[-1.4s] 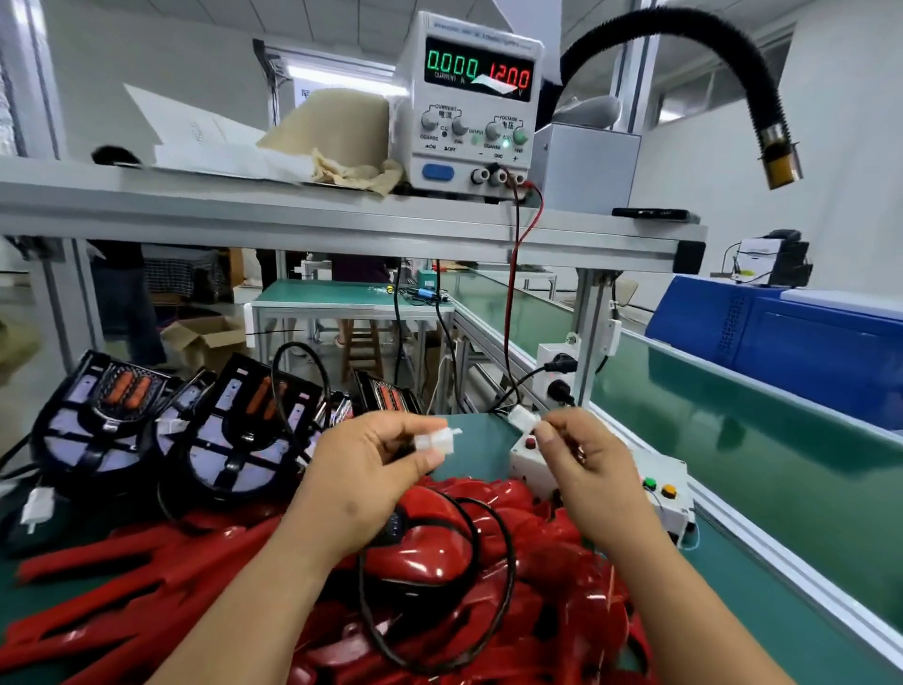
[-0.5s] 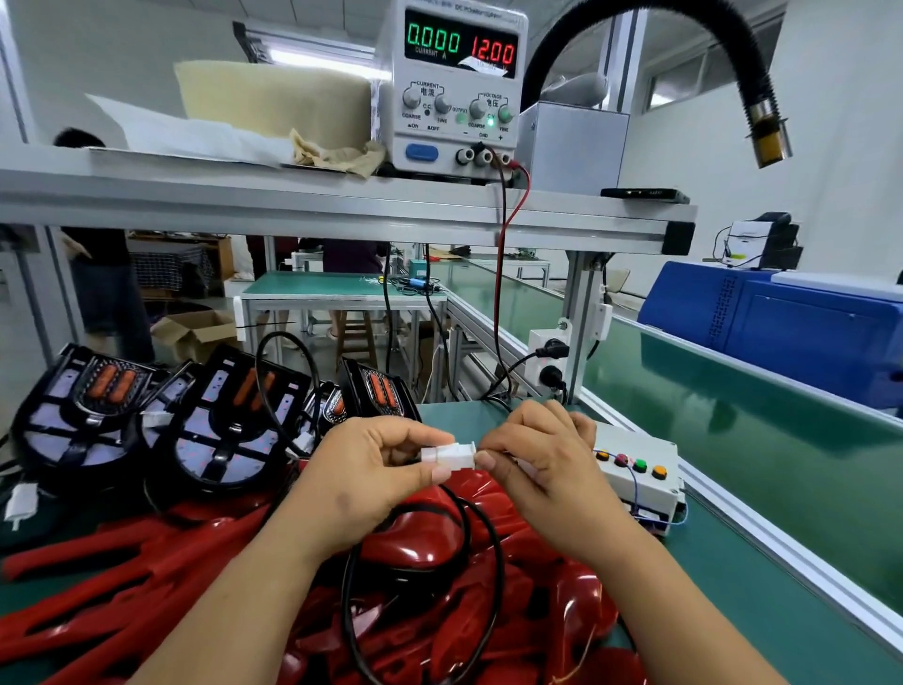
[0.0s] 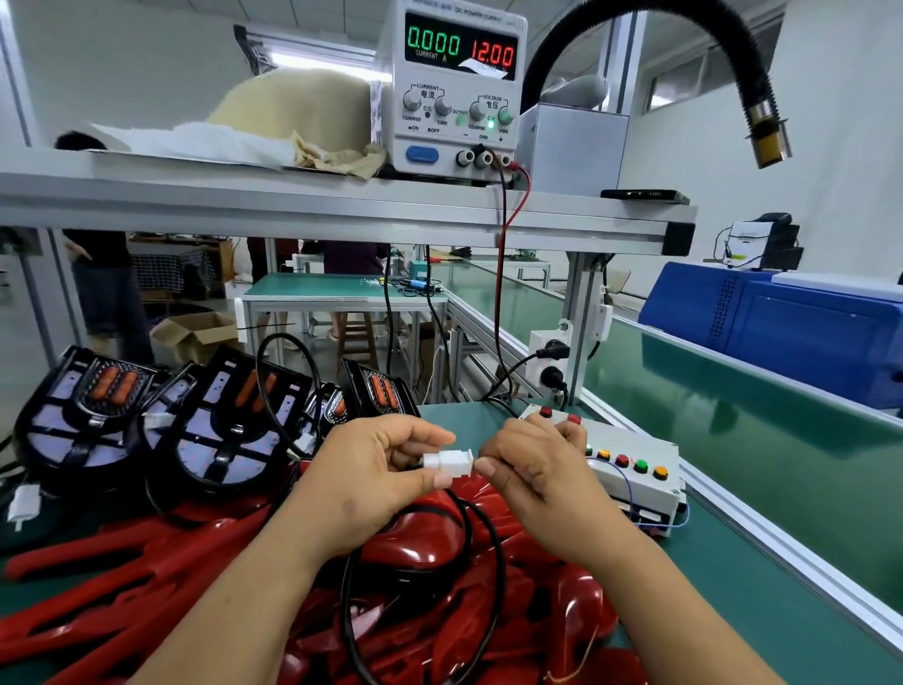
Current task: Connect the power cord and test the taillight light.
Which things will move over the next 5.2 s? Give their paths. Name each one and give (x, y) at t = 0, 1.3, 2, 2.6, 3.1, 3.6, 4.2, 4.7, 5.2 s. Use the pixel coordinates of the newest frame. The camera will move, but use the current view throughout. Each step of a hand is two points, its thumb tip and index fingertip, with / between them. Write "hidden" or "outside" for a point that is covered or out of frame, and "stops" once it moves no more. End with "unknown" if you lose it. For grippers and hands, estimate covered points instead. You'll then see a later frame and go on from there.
red taillight: (406, 528) (347, 516) (356, 485) stops
black cord with white plug: (444, 463) (477, 538) (462, 535) stops
white test connector with colored wires: (467, 462) (495, 531) (475, 525) stops
left hand: (447, 482)/(455, 446) (267, 487)/(300, 502) (270, 489)/(302, 471) (273, 490)/(284, 461) (273, 495)/(284, 464) (274, 491)/(286, 460) (271, 493)/(287, 463) (275, 489)/(281, 462) (274, 493)/(295, 463)
right hand: (471, 454)/(479, 473) (506, 506)/(506, 519) (496, 494)/(497, 511) (483, 454)/(507, 437) (471, 445)/(509, 430) (471, 439)/(503, 431) (489, 447)/(532, 441) (484, 442)/(515, 428) (475, 443)/(509, 436)

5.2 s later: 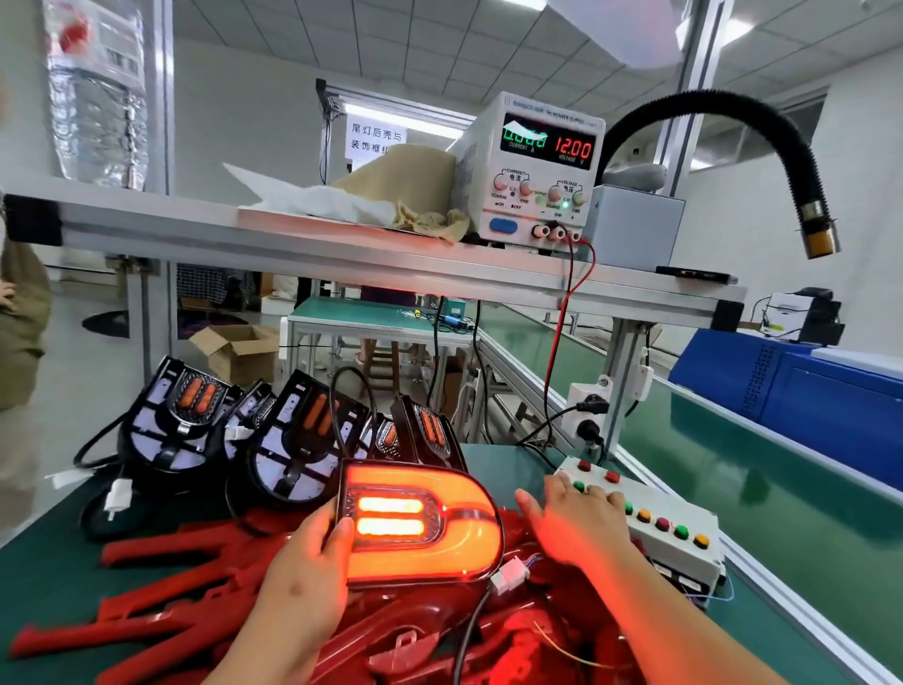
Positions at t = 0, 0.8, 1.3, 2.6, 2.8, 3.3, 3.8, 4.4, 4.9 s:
red taillight: (419, 523) (417, 524) (418, 525) (415, 525) (416, 524) (418, 526) (416, 525) (417, 532) (414, 548)
black cord with white plug: (506, 578) (506, 578) (506, 578) (506, 578) (506, 578) (506, 578) (506, 578) (503, 573) (520, 537)
white test connector with colored wires: (519, 569) (519, 569) (519, 569) (519, 569) (519, 569) (519, 569) (519, 569) (517, 566) (539, 534)
left hand: (343, 515)/(367, 490) (346, 514)/(358, 491) (344, 519)/(362, 495) (344, 513)/(365, 491) (341, 516)/(362, 488) (343, 516)/(366, 492) (343, 510)/(368, 492) (335, 515)/(357, 510) (332, 522)/(335, 515)
right hand: (520, 489)/(550, 485) (554, 480)/(575, 486) (640, 522)/(661, 539) (569, 507)/(585, 509) (565, 512)/(587, 485) (562, 511)/(586, 493) (588, 466)/(588, 479) (498, 571)/(510, 547) (521, 537)/(531, 529)

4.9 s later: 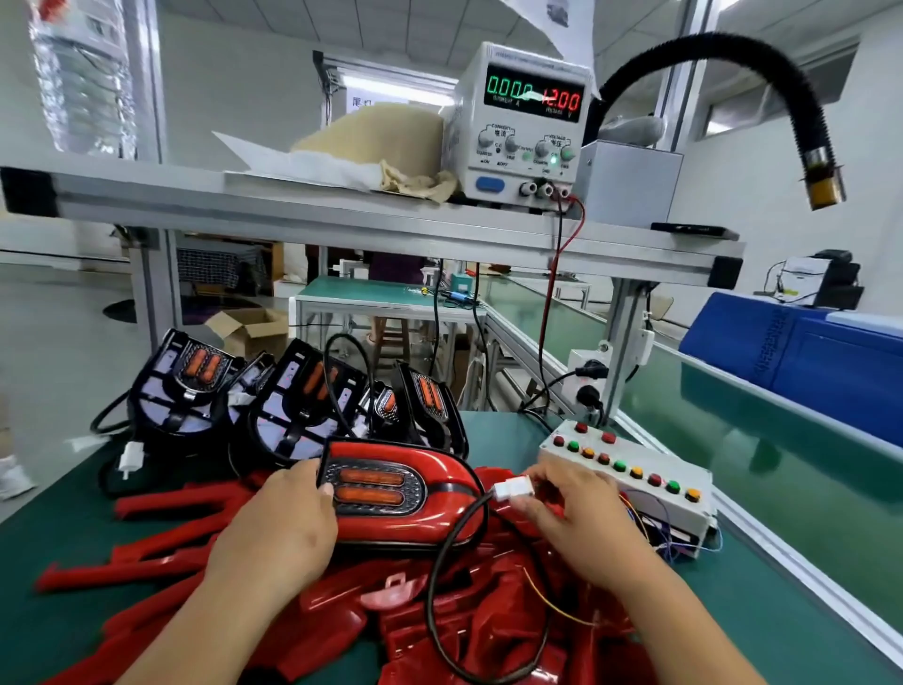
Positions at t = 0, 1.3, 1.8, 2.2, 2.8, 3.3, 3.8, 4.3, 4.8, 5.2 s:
red taillight: (401, 494) (399, 490) (399, 490) (399, 490) (351, 495) (373, 390) (347, 299) (223, 310) (285, 379) (407, 434)
black cord with white plug: (509, 490) (519, 477) (516, 471) (279, 366) (282, 448) (223, 393) (329, 340) hidden hidden hidden
white test connector with colored wires: (526, 486) (540, 480) (540, 470) (531, 481) (515, 501) (499, 521) (499, 521) (499, 521) hidden hidden
left hand: (326, 475)/(330, 470) (540, 470)/(515, 481) (551, 474)/(524, 476) (302, 367)/(321, 332) (283, 458)/(302, 435) (233, 403)/(250, 378) (333, 357)/(342, 295) (216, 304)/(239, 286) (241, 360)/(296, 337) (362, 398)/(421, 397)
right hand: (508, 489)/(519, 482) (524, 488)/(517, 484) (526, 485)/(521, 482) (499, 491)/(523, 437) (409, 586)/(389, 425) (406, 466)/(433, 336) (363, 376)/(444, 270) (321, 374)/(404, 298) (450, 371)/(408, 399) (476, 407)/(436, 434)

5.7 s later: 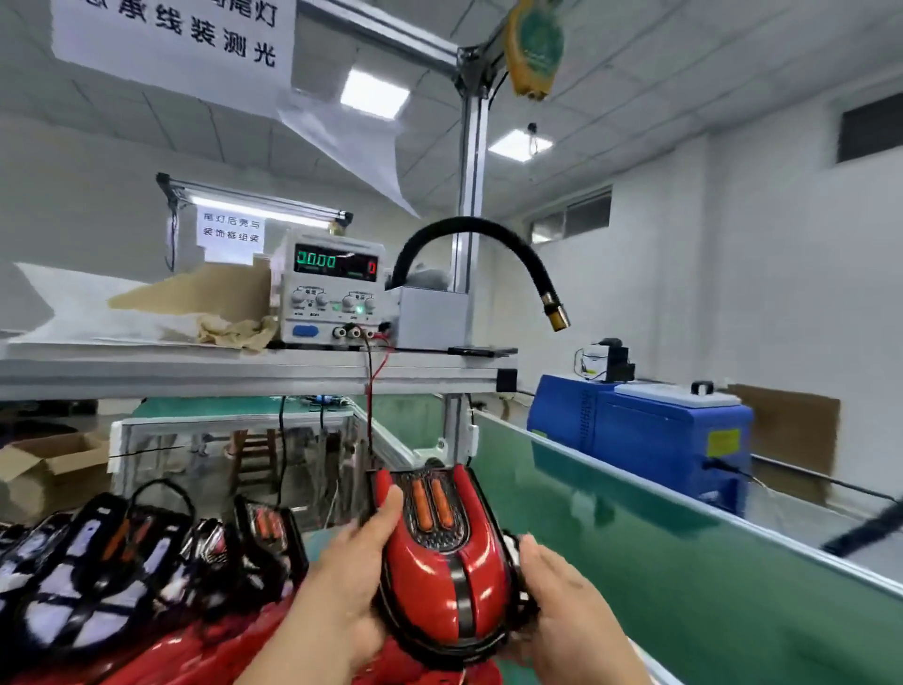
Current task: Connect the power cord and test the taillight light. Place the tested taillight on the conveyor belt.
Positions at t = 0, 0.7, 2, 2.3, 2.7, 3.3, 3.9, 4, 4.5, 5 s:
red taillight: (444, 558) (663, 524) (668, 494) (871, 601) outside outside outside outside outside outside
left hand: (415, 495)/(429, 507) (616, 513)/(631, 528) (613, 500)/(615, 477) (771, 577)/(752, 541) outside outside outside outside outside outside
right hand: (508, 536)/(487, 544) (682, 526)/(666, 527) (702, 522)/(678, 500) outside/(901, 602) outside outside outside unknown

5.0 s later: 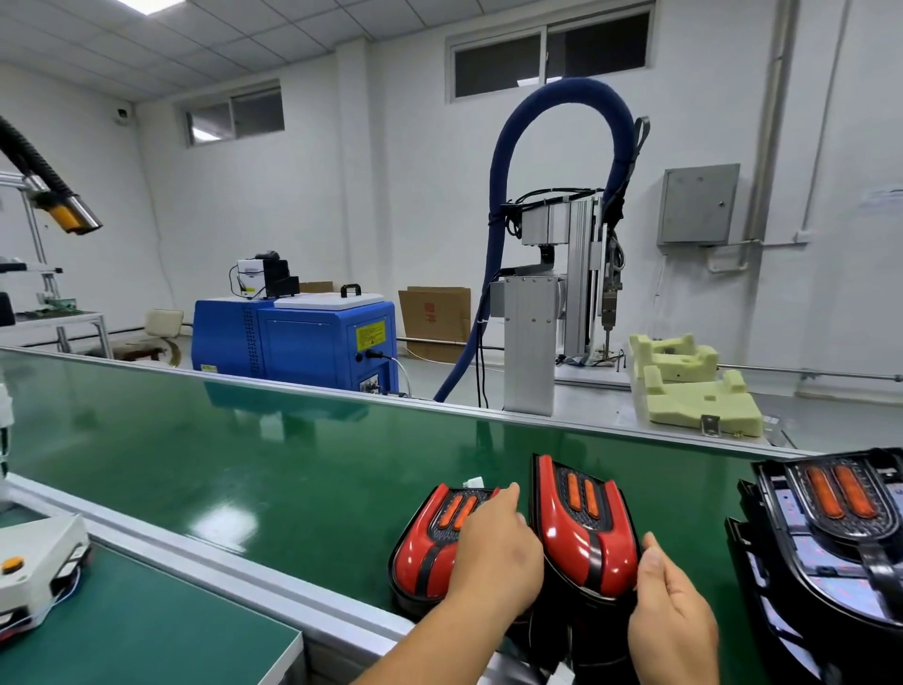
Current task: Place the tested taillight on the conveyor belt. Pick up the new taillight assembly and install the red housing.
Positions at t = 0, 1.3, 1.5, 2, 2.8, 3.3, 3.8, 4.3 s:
left hand: (511, 506)/(508, 471) outside outside unknown
right hand: (649, 551)/(640, 532) outside outside outside outside outside outside outside

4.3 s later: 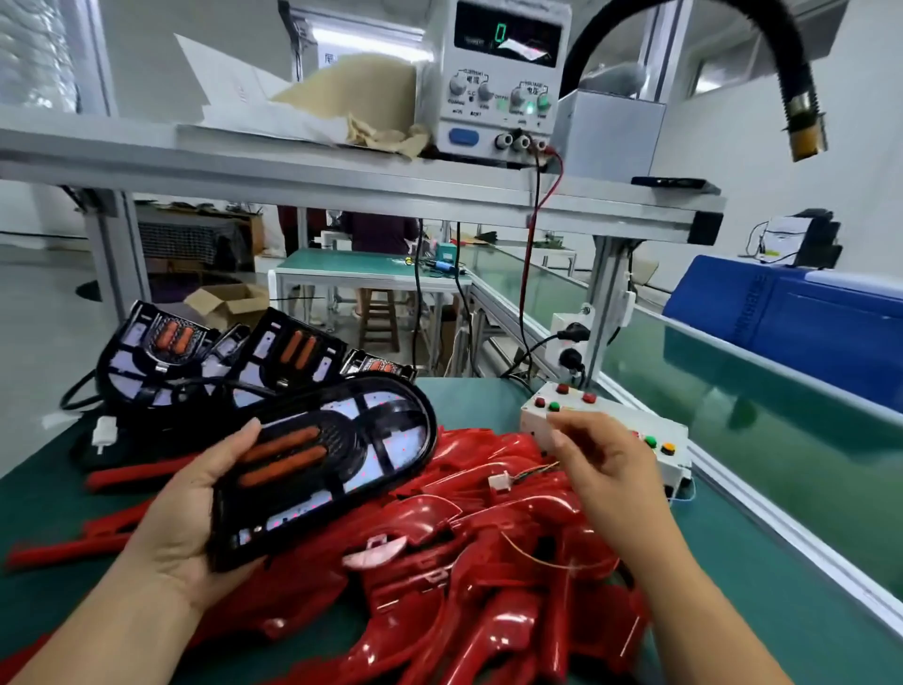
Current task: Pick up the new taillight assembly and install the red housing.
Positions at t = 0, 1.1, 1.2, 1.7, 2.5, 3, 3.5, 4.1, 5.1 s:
black taillight assembly: (325, 463) (363, 474) (364, 476) (353, 466) (398, 496) (395, 498) (408, 495) stops
red curved housing piece: hidden (503, 488) (501, 493) (490, 495) (417, 437) (418, 438) (427, 437) stops
left hand: (267, 422)/(316, 433) (258, 408)/(352, 431) (259, 407)/(354, 434) (246, 407)/(341, 427) (326, 412)/(394, 437) (328, 421)/(381, 435) (335, 433)/(382, 435) (330, 429)/(373, 434) (357, 432)/(374, 417)
right hand: (550, 435)/(542, 418) (528, 499)/(524, 490) (531, 485)/(527, 483) (525, 491)/(519, 463) (445, 449)/(456, 421) (422, 456)/(453, 396) (494, 427)/(466, 422) (492, 425)/(468, 426) (487, 433)/(449, 435)

